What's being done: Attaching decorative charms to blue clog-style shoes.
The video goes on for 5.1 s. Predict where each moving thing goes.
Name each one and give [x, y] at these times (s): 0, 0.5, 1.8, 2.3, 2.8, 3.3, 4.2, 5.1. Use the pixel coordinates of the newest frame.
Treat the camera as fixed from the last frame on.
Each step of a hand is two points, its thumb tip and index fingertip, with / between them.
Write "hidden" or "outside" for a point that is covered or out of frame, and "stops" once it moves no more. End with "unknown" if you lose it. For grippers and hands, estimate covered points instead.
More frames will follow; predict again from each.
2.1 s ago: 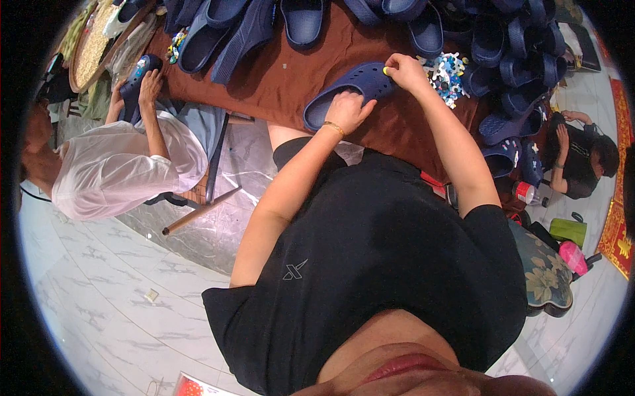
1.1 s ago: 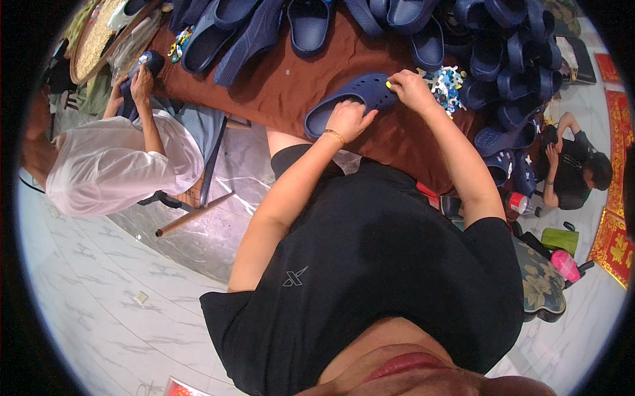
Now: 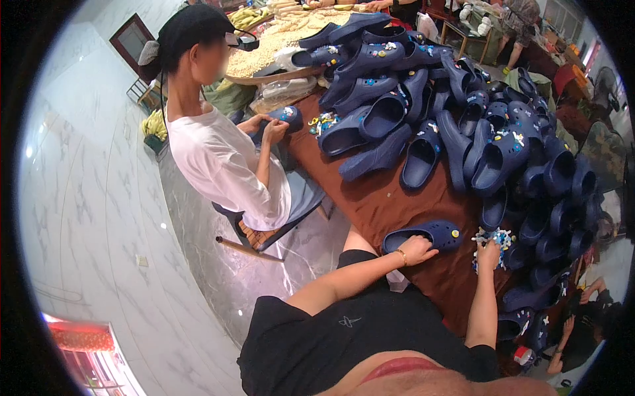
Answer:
right hand: [482, 246]/[490, 243] [475, 253]/[484, 247] [474, 243]/[484, 237] [479, 239]/[485, 240] [483, 236]/[491, 238] [480, 236]/[486, 241] [437, 224]/[435, 225] [437, 222]/[440, 222]

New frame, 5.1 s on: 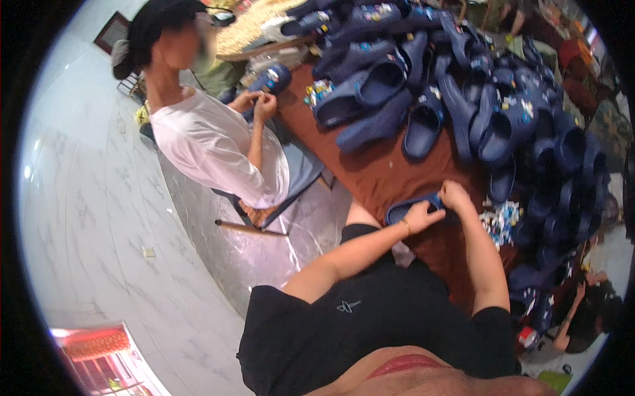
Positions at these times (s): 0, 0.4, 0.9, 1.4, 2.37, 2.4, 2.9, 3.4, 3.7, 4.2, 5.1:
navy blue clog: [417, 208] [430, 208] [428, 204] [427, 205] [426, 211] [430, 209] [430, 200] [432, 202] [427, 204] [428, 205] [521, 123]
round yellow charm: [462, 204] [462, 204] [462, 204] [462, 204] [462, 204] [462, 204] [462, 204] [462, 204] [462, 204] [462, 204] [551, 88]
white and blue figure charm: hidden hidden hidden [446, 215] [446, 220] [449, 218] [455, 208] [454, 214] [446, 214] [449, 215] [552, 113]
left hand: [445, 215]/[429, 212] [447, 225]/[433, 212] [434, 229]/[423, 223] [434, 228]/[419, 220] [439, 232]/[432, 228] [440, 233]/[436, 228] [438, 216]/[437, 214] [439, 220]/[436, 219] [438, 223]/[437, 223] [441, 223]/[438, 222] [450, 226]/[459, 198]
right hand: [442, 193]/[445, 192] [478, 203]/[481, 203] [484, 224]/[486, 221] [453, 219]/[453, 217] [448, 223]/[453, 218] [450, 224]/[455, 218] [459, 217]/[456, 207] [457, 222]/[456, 215] [448, 223]/[449, 213] [449, 223]/[452, 217] [519, 153]/[518, 150]

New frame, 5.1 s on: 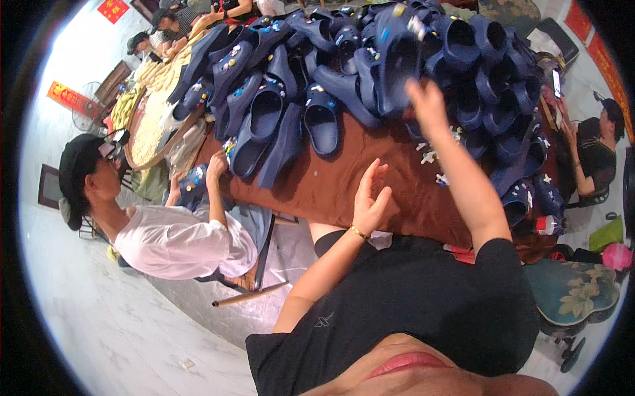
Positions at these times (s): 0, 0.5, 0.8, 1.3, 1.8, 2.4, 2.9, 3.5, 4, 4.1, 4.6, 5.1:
navy blue clog: [399, 59] [393, 91] stops
navy blue clog with charms: [283, 147] [283, 147] [285, 139] [316, 165] [365, 185] [364, 192] [364, 196] [363, 197] hidden hidden hidden [365, 195]
white cartoon charm: hidden hidden hidden [321, 127] [365, 157] [365, 157] [362, 154] [355, 155] [376, 160] [401, 156] hidden hidden
yellow and black charm: hidden hidden hidden [340, 146] [390, 174] [380, 168] hidden hidden [379, 171] [407, 166] [424, 149] [424, 149]
blue flower charm: hidden hidden hidden [333, 161] [379, 183] [379, 183] [379, 183] [379, 183] [379, 183] [379, 183] [379, 190] [379, 196]
blue and white lettered charm: hidden hidden hidden [305, 141] [353, 170] stops
left hand: [388, 191]/[379, 162] [335, 182]/[326, 161] [276, 170]/[268, 152] [288, 198]/[283, 188] [344, 189]/[338, 183] [372, 214]/[370, 213] [378, 209]/[372, 204] [380, 192]/[374, 173] unknown
right hand: [410, 86]/[411, 84] [387, 189]/[390, 188] [387, 191]/[389, 191] [388, 187]/[389, 184] [398, 176]/[401, 165] [380, 173]/[386, 166] [376, 172]/[383, 167] [366, 168]/[370, 156] [371, 176]/[377, 166] [398, 167]/[405, 159] [381, 194]/[375, 180] [381, 190]/[383, 187]

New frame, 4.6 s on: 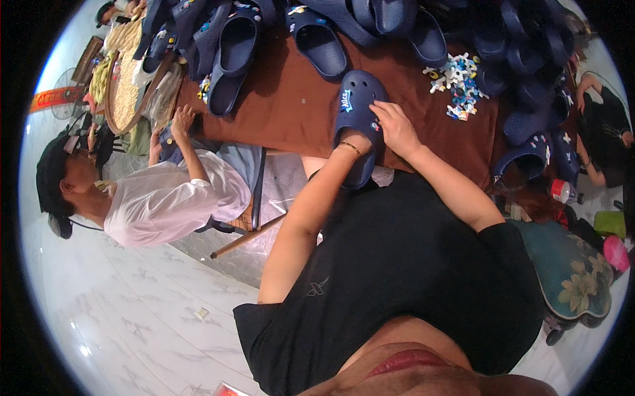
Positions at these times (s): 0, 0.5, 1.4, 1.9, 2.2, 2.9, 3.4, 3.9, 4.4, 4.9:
blue flower charm: [378, 121] [379, 128] [378, 105] [377, 93] [375, 97] [379, 104] [379, 104] [379, 104] [379, 104] [371, 94]
right hand: [381, 124]/[375, 109] [382, 120]/[384, 117] [361, 93]/[361, 88] [385, 93]/[384, 88] [379, 105]/[377, 98] [433, 101]/[431, 98] [466, 89]/[464, 87] [459, 104]/[461, 103] [442, 95]/[445, 96] [361, 83]/[364, 78]

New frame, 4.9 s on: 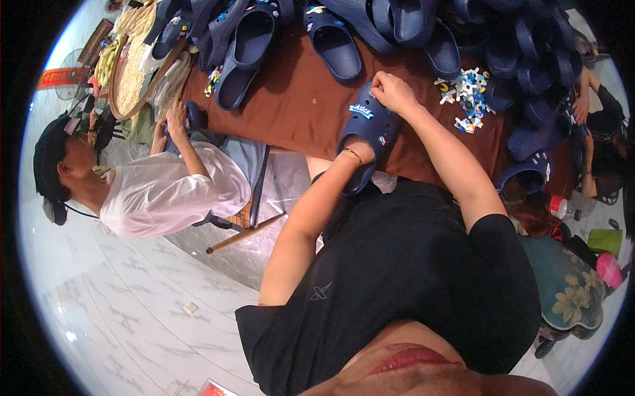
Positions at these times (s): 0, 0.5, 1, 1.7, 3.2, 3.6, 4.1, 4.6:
navy blue clog with charms: [368, 132] [371, 134] [375, 113] [397, 111] [332, 105] [344, 105] [347, 111] [345, 118]
navy blue clog: [538, 137] [538, 137] [538, 137] [538, 137] [538, 116] [540, 147] stops
blue flower charm: [386, 102] [380, 92] [373, 81] [397, 74] hidden hidden hidden hidden
blue and white lettered charm: [361, 111] [361, 111] [347, 105] [377, 91] [341, 78] [355, 75] [359, 79] [366, 90]
left hand: [389, 141]/[386, 119] [383, 148]/[382, 137] [394, 137]/[390, 128] [367, 99]/[365, 90] [329, 157]/[317, 144] [362, 132]/[344, 117] [366, 131]/[350, 132] [349, 140]/[343, 135]
right hand: [375, 90]/[378, 86] [384, 95]/[389, 91] [399, 161]/[406, 130] [415, 137]/[418, 129] [525, 132]/[526, 132] [540, 149]/[529, 150] [491, 146]/[487, 144] [377, 90]/[364, 73]

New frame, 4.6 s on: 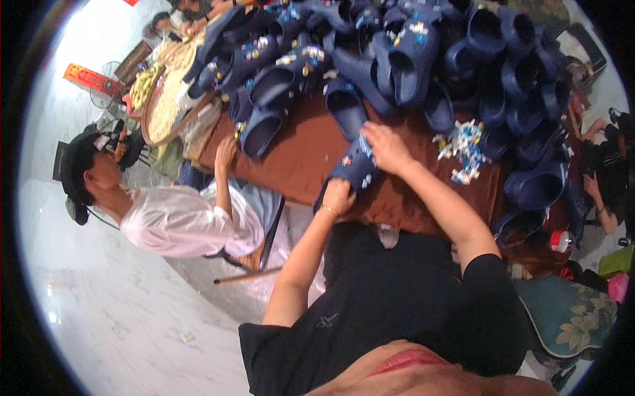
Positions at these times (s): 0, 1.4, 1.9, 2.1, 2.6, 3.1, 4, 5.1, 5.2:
navy blue clog with charms: [349, 173] [376, 181] stops
yellow and black charm: [441, 143] [441, 143] [441, 143] [441, 143] [441, 143] [436, 141] hidden [407, 159] [406, 159]
left hand: [352, 193]/[347, 188] [381, 194]/[379, 186] [384, 192]/[380, 183] [383, 191]/[381, 183] [373, 191]/[370, 185] [372, 192]/[369, 189] [380, 194]/[377, 187] [385, 189]/[381, 182] [386, 189]/[382, 182]
right hand: [376, 147]/[365, 131] [405, 183]/[401, 172] [407, 188]/[410, 183] [428, 178]/[431, 176] [449, 167]/[450, 160] [435, 148]/[441, 144] [409, 164]/[408, 158] [411, 160]/[412, 155] [412, 160]/[413, 153]

